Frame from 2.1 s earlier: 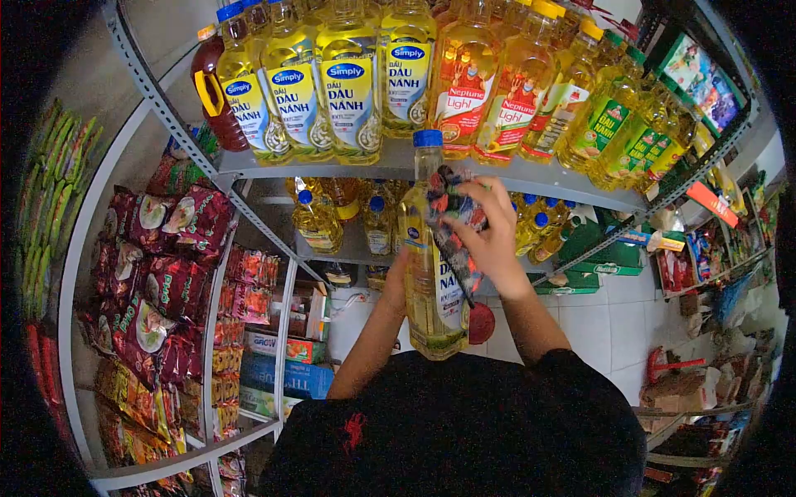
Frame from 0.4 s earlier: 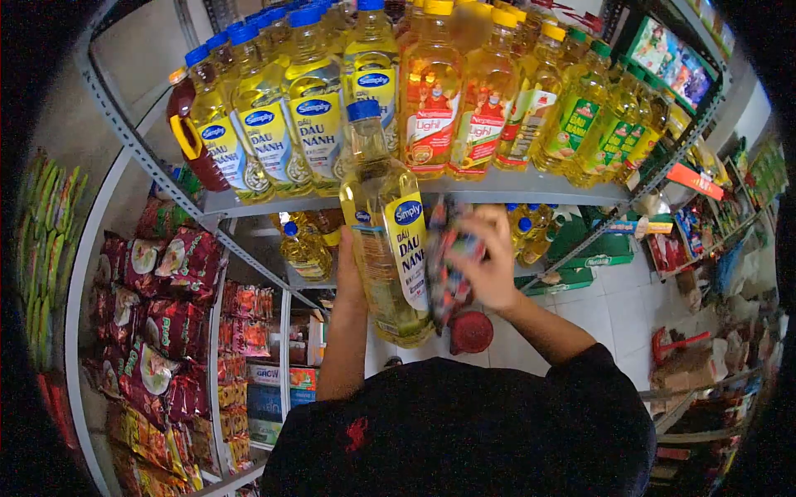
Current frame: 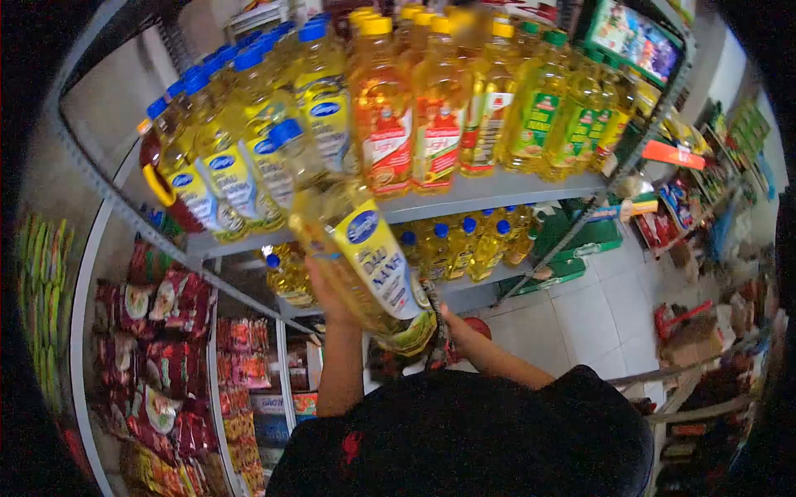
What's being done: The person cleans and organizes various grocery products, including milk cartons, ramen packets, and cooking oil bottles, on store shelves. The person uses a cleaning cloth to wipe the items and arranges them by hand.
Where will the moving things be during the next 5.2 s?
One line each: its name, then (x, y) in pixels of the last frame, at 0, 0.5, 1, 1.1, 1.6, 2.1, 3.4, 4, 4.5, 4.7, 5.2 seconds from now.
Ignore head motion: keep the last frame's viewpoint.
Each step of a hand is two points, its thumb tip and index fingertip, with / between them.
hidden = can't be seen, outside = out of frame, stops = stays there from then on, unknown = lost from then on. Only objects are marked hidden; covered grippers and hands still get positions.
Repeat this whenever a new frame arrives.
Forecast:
blue-capped Simply soybean oil bottle: (358, 248) (426, 269) (533, 281) (537, 286) (535, 281) (528, 285) (312, 214) (326, 157) (334, 143) stops
multicolored patterned cleaning cloth: (434, 326) (450, 343) (525, 356) (534, 356) (569, 326) (549, 302) (477, 300) (492, 323) (475, 318) (458, 327) (404, 314)
left hand: (304, 258)/(339, 226) (430, 295)/(481, 270) (589, 302)/(598, 246) (613, 305)/(613, 237) (556, 255)/(544, 228) (556, 314)/(544, 278) (253, 192)/(212, 169) (318, 68)/(293, 55) (333, 46)/(307, 31) (332, 48)/(311, 25) (413, 325)/(395, 290)
right hand: (412, 307)/(404, 296) (492, 305)/(460, 294) (566, 342)/(542, 330) (568, 342)/(546, 332) (568, 316)/(576, 308) (550, 292)/(548, 270) (508, 270)/(484, 268) (516, 300)/(502, 302) (490, 297)/(482, 296) (471, 302)/(465, 299) (418, 328)/(409, 302)

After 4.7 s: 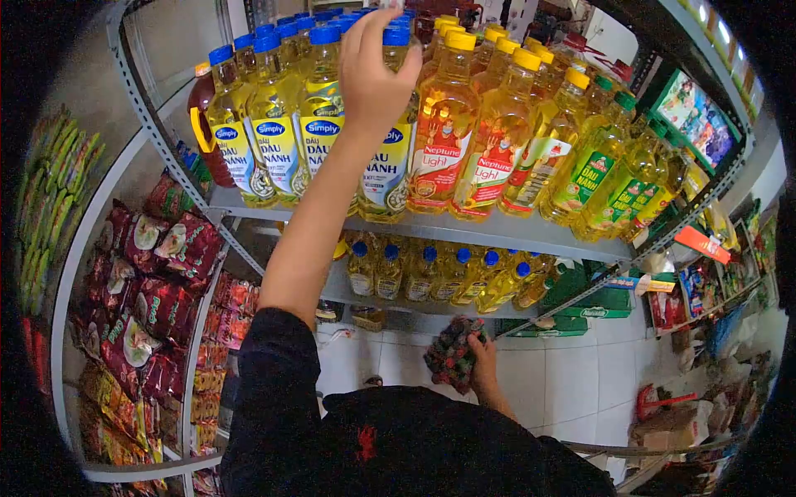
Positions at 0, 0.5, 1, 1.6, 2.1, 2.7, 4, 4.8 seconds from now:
multicolored patterned cleaning cloth: (453, 354) (406, 328) (319, 361) (367, 353) (398, 315) (466, 334) (439, 310) (405, 317)
yellow-capped Neptune Light oil bottle: (496, 144) (496, 144) (496, 144) (513, 172) (517, 353) (519, 341) (477, 342) (489, 335)
left hand: (415, 50)/(401, 21) (411, 341)/(404, 303) (324, 359)/(300, 338) (366, 343)/(341, 316) (396, 312)/(380, 290) (473, 332)/(463, 313) (432, 309)/(440, 289) (413, 283)/(419, 282)
right hand: (472, 335)/(468, 330) (416, 346)/(414, 318) (524, 87)/(546, 57) (533, 132)/(539, 122) (595, 387)/(612, 364) (542, 353)/(556, 344) (494, 372)/(510, 358) (547, 349)/(562, 334)

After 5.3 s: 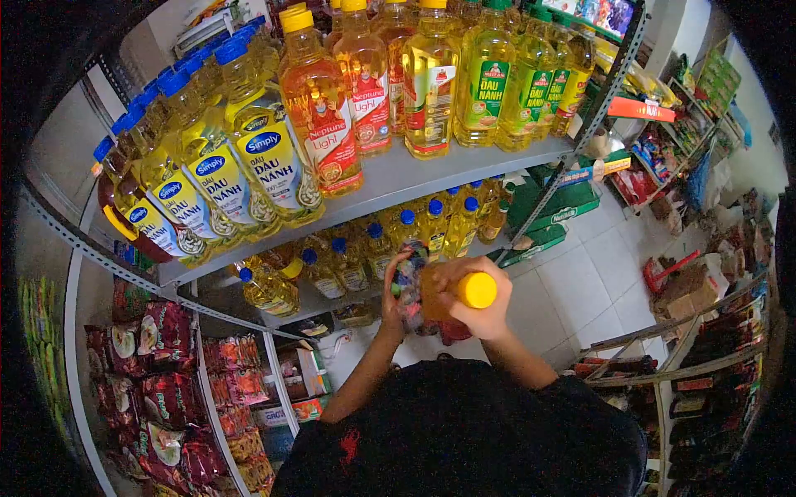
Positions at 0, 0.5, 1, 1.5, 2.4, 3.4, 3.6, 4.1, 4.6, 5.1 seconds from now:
multicolored patterned cleaning cloth: (409, 283) (381, 299) (366, 285) (400, 287) (362, 300) (348, 301) (412, 314) (343, 363) (340, 439) (322, 363)
yellow-capped Neptune Light oil bottle: (443, 290) (447, 308) (455, 267) (438, 286) (459, 296) (450, 312) (450, 292) (450, 226) (385, 113) (384, 105)
left hand: (410, 291)/(402, 257) (375, 260)/(413, 257) (360, 259)/(363, 243) (387, 268)/(389, 252) (379, 294)/(367, 258) (348, 297)/(340, 271) (415, 318)/(412, 278) (340, 348)/(327, 332) (347, 413)/(349, 404) (385, 403)/(385, 389)
right hand: (443, 294)/(456, 276) (486, 364)/(499, 340) (513, 242)/(517, 229) (430, 290)/(447, 270) (523, 275)/(531, 249) (436, 338)/(444, 303) (404, 335)/(396, 305) (447, 200)/(445, 167) (370, 35)/(366, 32) (353, 20)/(350, 5)

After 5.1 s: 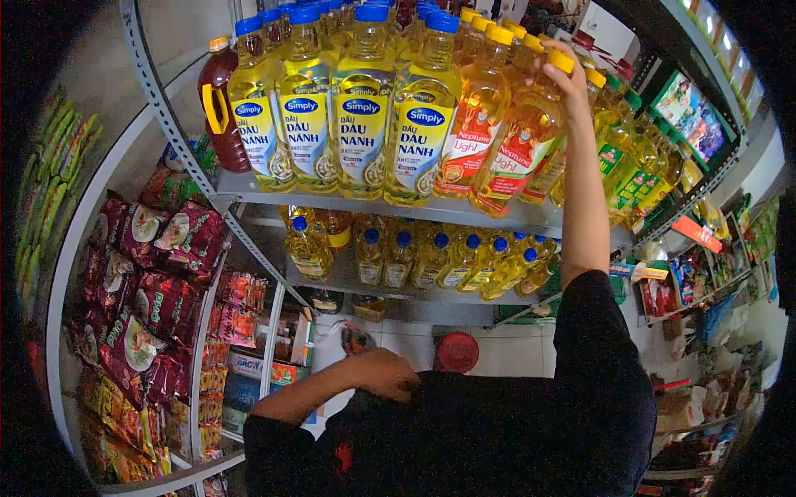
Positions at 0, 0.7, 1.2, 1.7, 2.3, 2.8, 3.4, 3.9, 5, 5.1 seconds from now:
multicolored patterned cleaning cloth: (357, 339) (432, 343) (475, 342) (472, 329) (479, 327) (571, 370) (645, 399) (692, 288) (719, 250) (717, 247)
left hand: (404, 399)/(406, 386) (468, 430)/(465, 406) (517, 414)/(522, 398) (524, 393)/(527, 375) (494, 304)/(490, 294) (571, 348)/(571, 339) (638, 402)/(642, 393) (662, 289)/(666, 279) (670, 241)/(677, 225) (672, 240)/(677, 227)
right hand: (545, 63)/(541, 46) (548, 63)/(552, 53) (542, 68)/(557, 57) (552, 90)/(581, 73) (490, 336)/(470, 305) (576, 390)/(581, 382) (641, 403)/(645, 402) (685, 293)/(697, 281) (719, 255)/(722, 249) (717, 254)/(720, 248)

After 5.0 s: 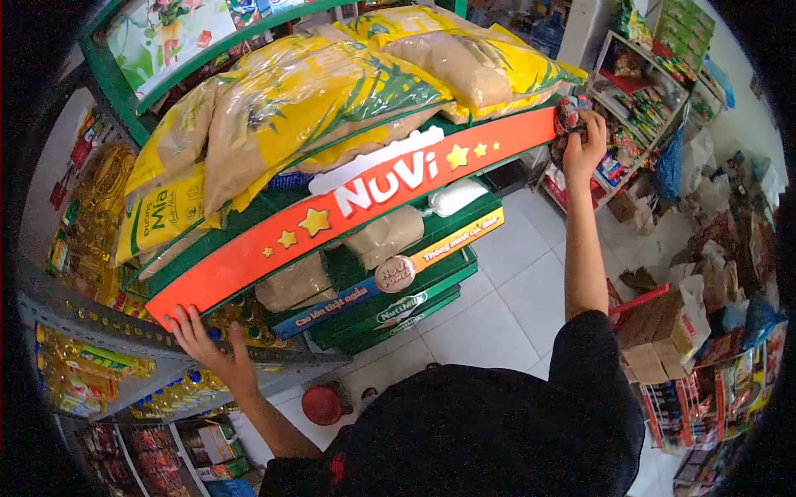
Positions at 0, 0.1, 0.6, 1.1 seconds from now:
multicolored patterned cleaning cloth: (571, 119) (554, 122) (318, 244) (150, 330)
left hand: (228, 321)/(188, 305) (216, 329)/(185, 313) (202, 344)/(177, 325) (205, 357)/(181, 346)
right hand: (577, 134)/(578, 113) (564, 137)/(565, 116) (328, 263)/(317, 232) (177, 346)/(158, 325)

